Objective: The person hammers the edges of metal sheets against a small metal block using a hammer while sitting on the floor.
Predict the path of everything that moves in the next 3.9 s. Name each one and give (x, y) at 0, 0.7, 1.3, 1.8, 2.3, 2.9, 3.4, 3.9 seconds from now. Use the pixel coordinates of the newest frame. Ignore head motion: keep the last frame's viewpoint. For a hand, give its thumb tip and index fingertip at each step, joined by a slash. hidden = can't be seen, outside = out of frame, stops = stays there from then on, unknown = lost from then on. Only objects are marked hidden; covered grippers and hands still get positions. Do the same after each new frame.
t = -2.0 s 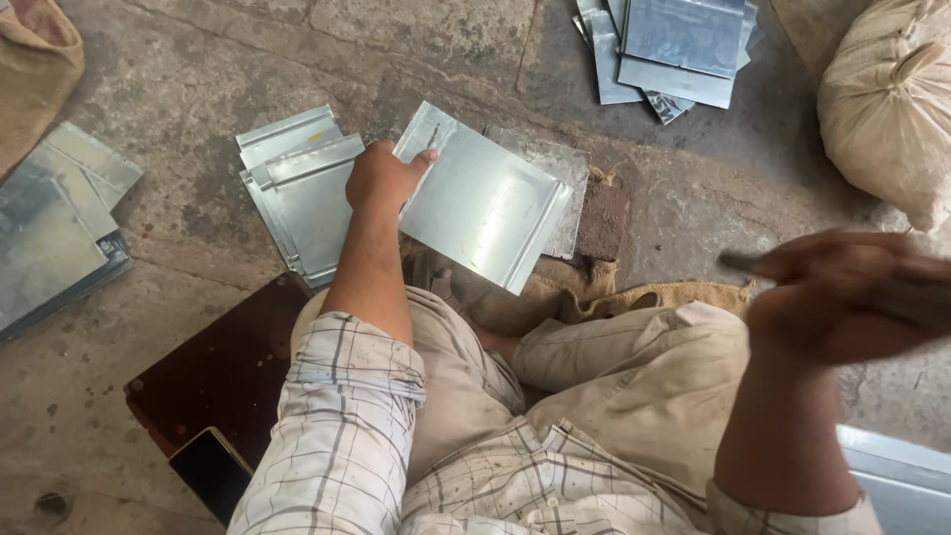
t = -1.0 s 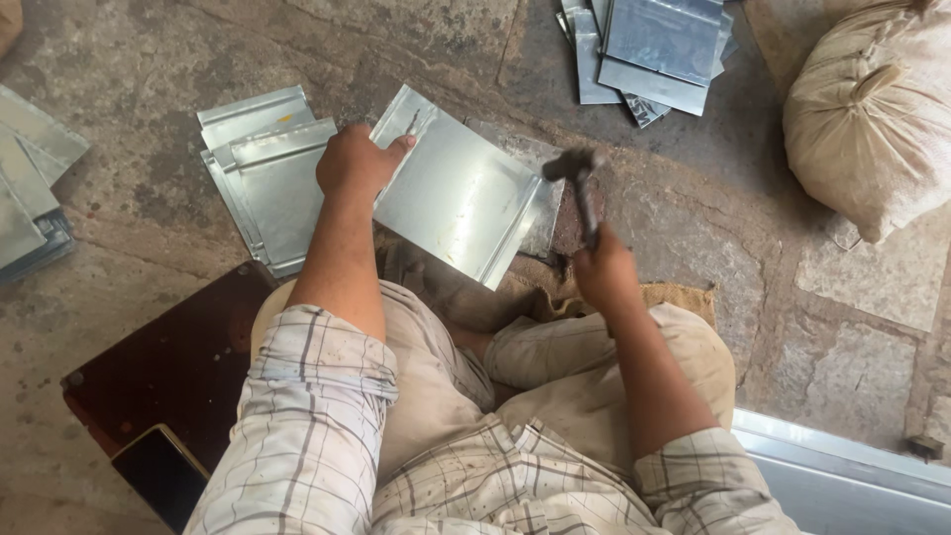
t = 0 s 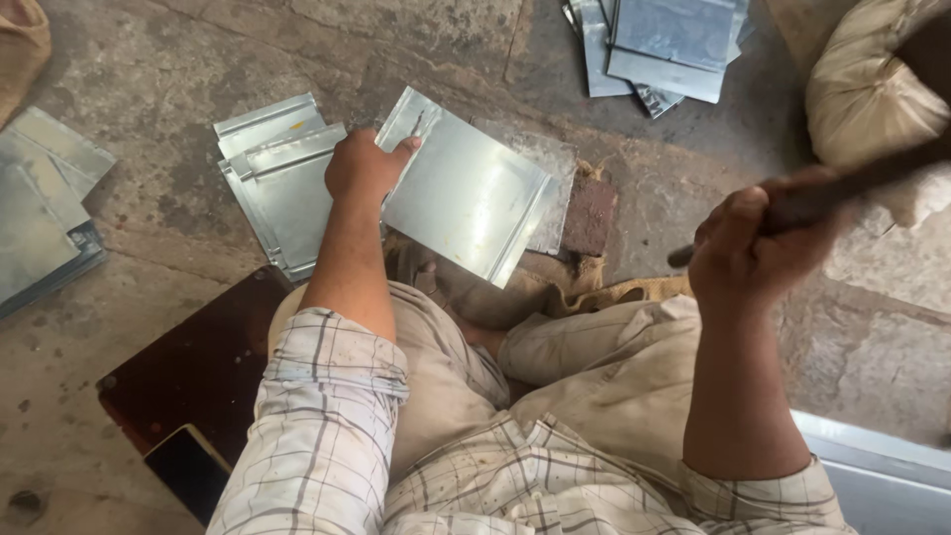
ball-peen hammer: (869, 178) (861, 269) (803, 234) (776, 146) (581, 226) (563, 230) (762, 240) (849, 212)
galvanized metal sheet with folded edges: (462, 187) (462, 190) (461, 188) (462, 188) (462, 186) (460, 175) (461, 166) (457, 163)
left hand: (419, 141)/(374, 139) (419, 142)/(375, 150) (416, 140)/(372, 145) (417, 136)/(373, 144) (415, 134)/(378, 149) (408, 128)/(372, 144) (398, 124)/(371, 144) (394, 122)/(370, 142)
right hand: (729, 198)/(750, 190) (808, 225)/(780, 227) (850, 208)/(816, 222) (717, 207)/(720, 208) (592, 260)/(598, 255) (588, 252)/(595, 250) (797, 236)/(786, 239) (797, 192)/(801, 182)

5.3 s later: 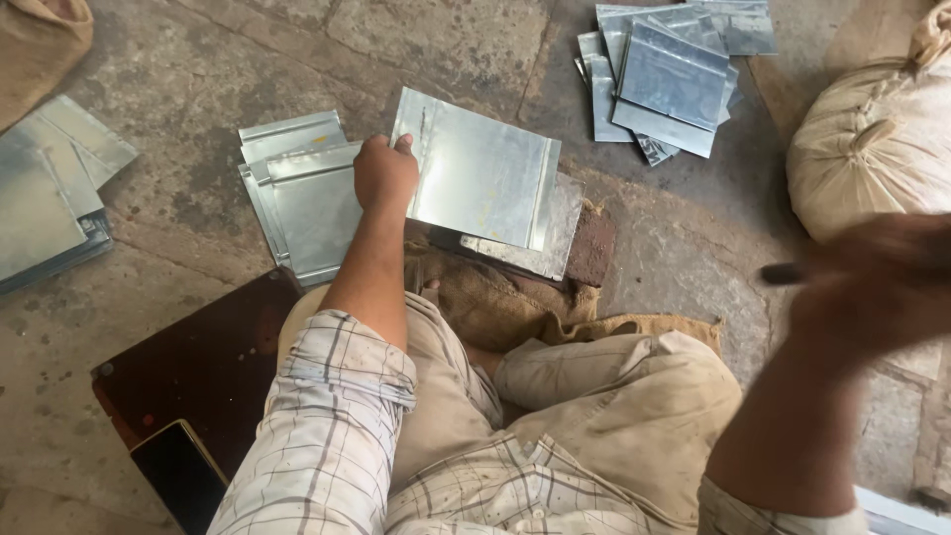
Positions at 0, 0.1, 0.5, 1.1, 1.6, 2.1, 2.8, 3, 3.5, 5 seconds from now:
ball-peen hammer: (877, 270) (848, 263) (613, 225) (570, 265) (757, 362) (716, 305) (603, 287) (602, 284) (603, 282) (572, 271)
galvanized metal sheet with folded edges: (474, 168) (475, 167) (473, 167) (470, 169) (468, 164) (468, 165) (483, 137) (504, 188) (487, 199) (465, 184)
left hand: (408, 135)/(393, 149) (407, 136)/(394, 151) (405, 134)/(392, 148) (402, 138)/(390, 151) (398, 135)/(388, 150) (400, 136)/(386, 147) (417, 139)/(408, 146) (421, 183)/(431, 157) (437, 184)/(408, 192) (433, 165)/(384, 177)
right hand: (847, 228)/(842, 235) (877, 256)/(869, 257) (623, 272)/(627, 274) (585, 298)/(590, 293) (677, 301)/(675, 300) (636, 295)/(643, 294) (589, 297)/(587, 305) (587, 293)/(587, 300) (595, 285)/(589, 291) (583, 310)/(584, 314)

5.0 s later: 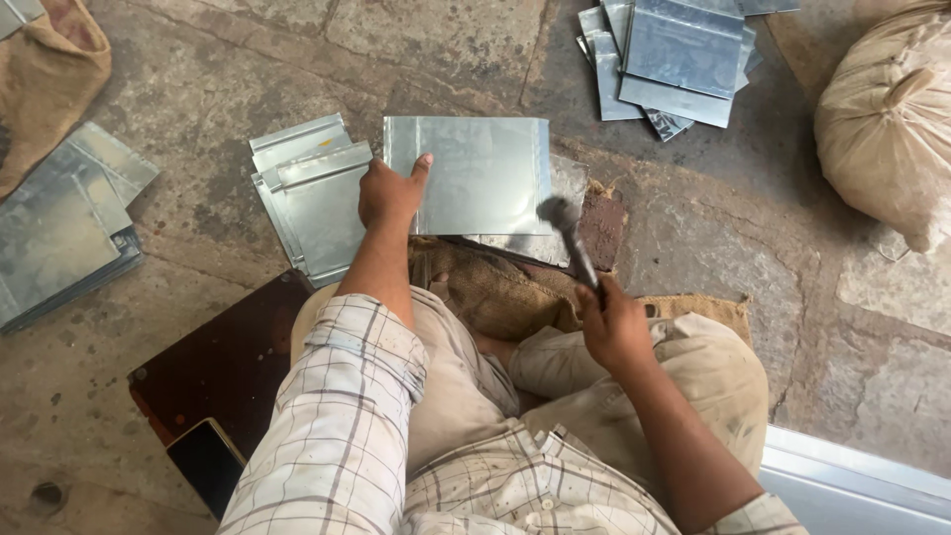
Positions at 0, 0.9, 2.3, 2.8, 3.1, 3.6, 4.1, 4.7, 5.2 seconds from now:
ball-peen hammer: (580, 256) (785, 198) (911, 267) (787, 177) (812, 323) (906, 257) (695, 160) (728, 162) (602, 212)
galvanized metal sheet with folded edges: (467, 175) (472, 180) (475, 184) (479, 190) (479, 190) (480, 190) (482, 194) (484, 198) (483, 203)
left hand: (433, 159)/(388, 175) (438, 160)/(390, 171) (439, 165)/(393, 176) (442, 167)/(396, 176) (442, 166)/(395, 173) (444, 169)/(388, 155) (447, 173)/(390, 152) stops
right hand: (592, 295)/(595, 298) (775, 247)/(744, 243) (874, 287)/(810, 260) (771, 210)/(738, 248) (720, 323)/(693, 284) (840, 285)/(792, 256) (697, 217)/(671, 235) (722, 213)/(703, 237) (616, 239)/(609, 265)

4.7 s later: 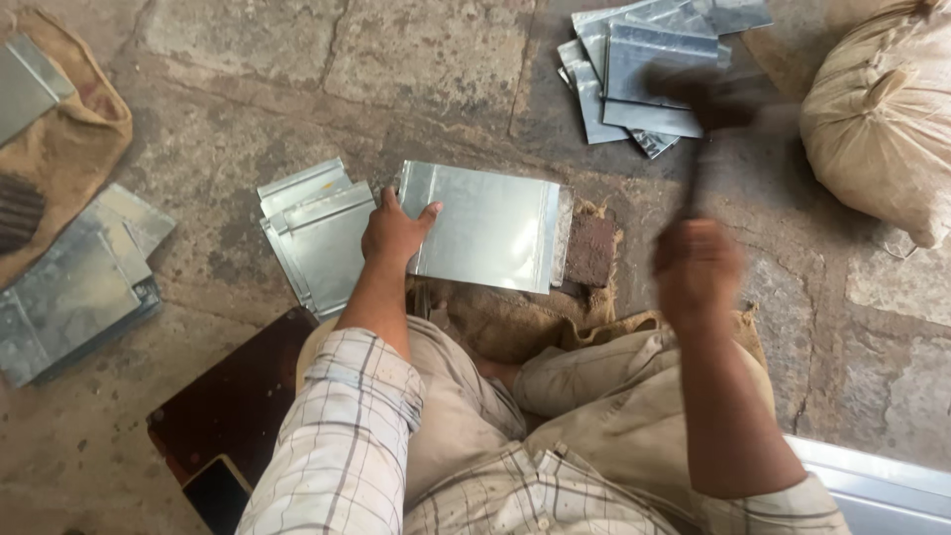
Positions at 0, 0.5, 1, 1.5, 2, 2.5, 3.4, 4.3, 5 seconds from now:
ball-peen hammer: (698, 175) (590, 231) (601, 252) (811, 271) (767, 161) (609, 202) (604, 287) stops
galvanized metal sheet with folded edges: (477, 226) (476, 230) (476, 232) (476, 234) (474, 236) (476, 235) (493, 228) outside (469, 58)
left hand: (441, 209)/(387, 191) (440, 209)/(387, 188) (440, 211)/(387, 190) (440, 214)/(387, 190) (440, 214)/(388, 190) (442, 215)/(389, 191) (410, 213)/(428, 218) (343, 78)/(365, 85) (384, 230)/(365, 235)
right hand: (699, 224)/(683, 249) (606, 256)/(602, 282) (618, 264)/(608, 270) (710, 276)/(680, 258) (722, 223)/(689, 227) (610, 243)/(611, 259) (582, 305)/(593, 310) (584, 313)/(599, 319) (586, 326)/(592, 328)

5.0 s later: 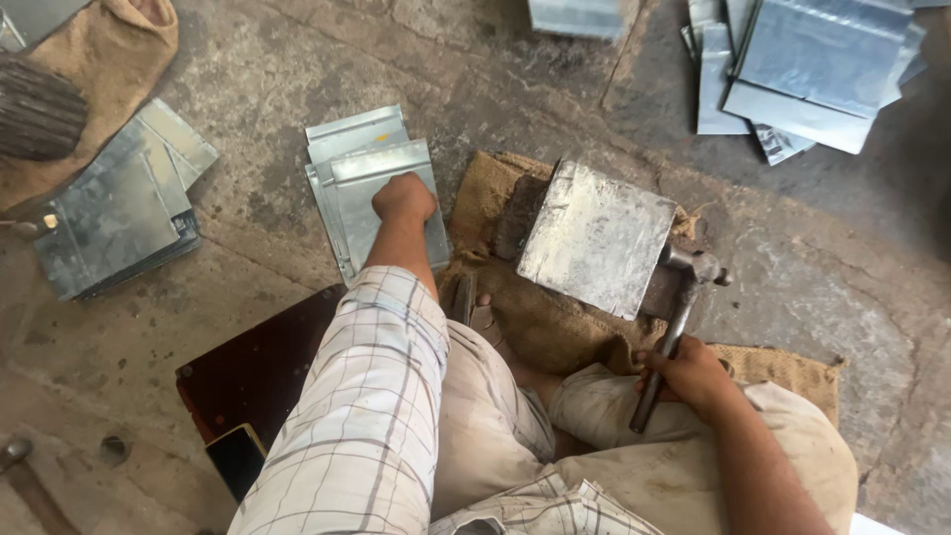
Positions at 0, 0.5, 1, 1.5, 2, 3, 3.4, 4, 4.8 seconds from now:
ball-peen hammer: (678, 321) (672, 324) (665, 313) (670, 295) (673, 303) (694, 310) (879, 344) (802, 293) (666, 286)
galvanized metal sheet with yellow mark: (388, 210) (391, 208) (395, 165) (533, 209) (544, 258) (544, 224) (531, 211) (531, 209) (537, 217)
left hand: (437, 199)/(415, 200) (432, 207)/(424, 202) (382, 140)/(376, 141) (455, 176)/(458, 178) (510, 207)/(492, 206) (485, 198)/(448, 205) (485, 179)/(449, 184) (487, 174)/(446, 176) (493, 180)/(452, 182)
right hand: (644, 355)/(650, 357) (642, 359)/(641, 357) (631, 347)/(636, 349) (644, 328)/(642, 323) (645, 325)/(647, 324) (675, 317)/(673, 322) (813, 377)/(847, 361) (744, 337)/(762, 319) (666, 319)/(694, 286)

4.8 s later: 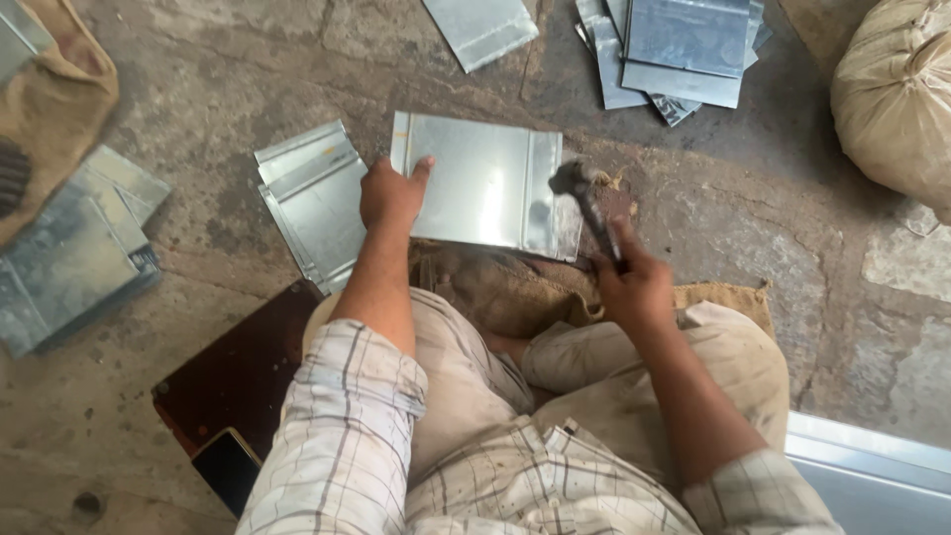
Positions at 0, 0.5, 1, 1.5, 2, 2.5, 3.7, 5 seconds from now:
ball-peen hammer: (596, 223) (606, 198) (598, 193) (602, 186) (601, 183) outside (641, 190) (593, 207)
right hand: (602, 251)/(619, 218) (610, 233)/(626, 201) (607, 228)/(621, 200) (602, 224)/(618, 195) (606, 207)/(619, 184) (944, 207)/(942, 200) (652, 243)/(665, 222) (612, 250)/(626, 224)

